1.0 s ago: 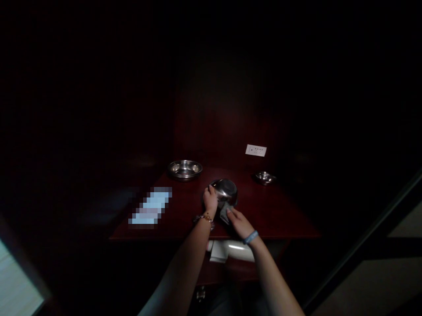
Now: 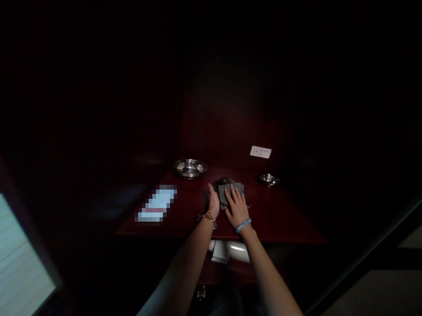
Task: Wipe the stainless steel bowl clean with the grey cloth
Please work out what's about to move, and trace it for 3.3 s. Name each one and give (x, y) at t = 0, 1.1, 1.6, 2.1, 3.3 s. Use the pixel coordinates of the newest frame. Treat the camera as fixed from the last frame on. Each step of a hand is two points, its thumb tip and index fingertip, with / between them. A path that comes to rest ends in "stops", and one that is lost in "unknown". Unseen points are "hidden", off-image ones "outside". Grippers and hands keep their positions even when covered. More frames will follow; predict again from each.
stainless steel bowl: (225, 190) (245, 184) (240, 184) stops
grey cloth: (231, 192) (242, 201) (236, 201) stops
left hand: (209, 184)/(221, 188) (238, 192)/(235, 188) (228, 189)/(230, 189) (237, 195)/(235, 189) (237, 195)/(236, 190)
right hand: (227, 207)/(225, 191) (247, 193)/(246, 191) (242, 194)/(241, 192) stops

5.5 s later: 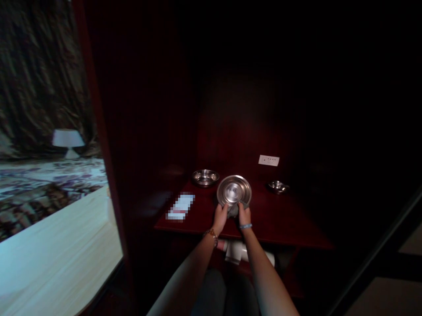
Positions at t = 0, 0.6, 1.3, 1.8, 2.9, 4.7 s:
left hand: (228, 202)/(228, 199) (227, 201)/(228, 199) (227, 200)/(229, 198) (230, 201)/(226, 193) (228, 200)/(227, 195) (225, 199)/(221, 193)

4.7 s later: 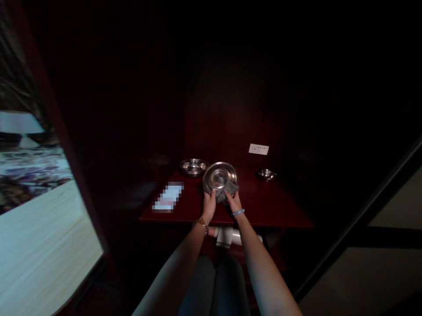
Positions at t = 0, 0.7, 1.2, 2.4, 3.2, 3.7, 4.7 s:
left hand: (215, 189)/(210, 183) (217, 190)/(216, 186) (217, 189)/(216, 185) (217, 189)/(215, 185) (217, 189)/(215, 185) (224, 193)/(217, 184) (216, 188)/(217, 187)

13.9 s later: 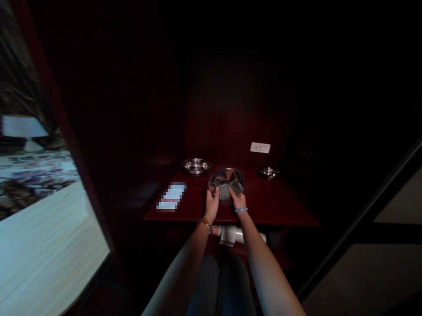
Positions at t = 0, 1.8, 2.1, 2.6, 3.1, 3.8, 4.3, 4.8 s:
left hand: (218, 188)/(217, 184) (217, 188)/(219, 187) (215, 187)/(218, 188) (217, 187)/(216, 184) (213, 189)/(208, 184) (216, 189)/(214, 184) (215, 188)/(212, 183) (210, 186)/(208, 183)

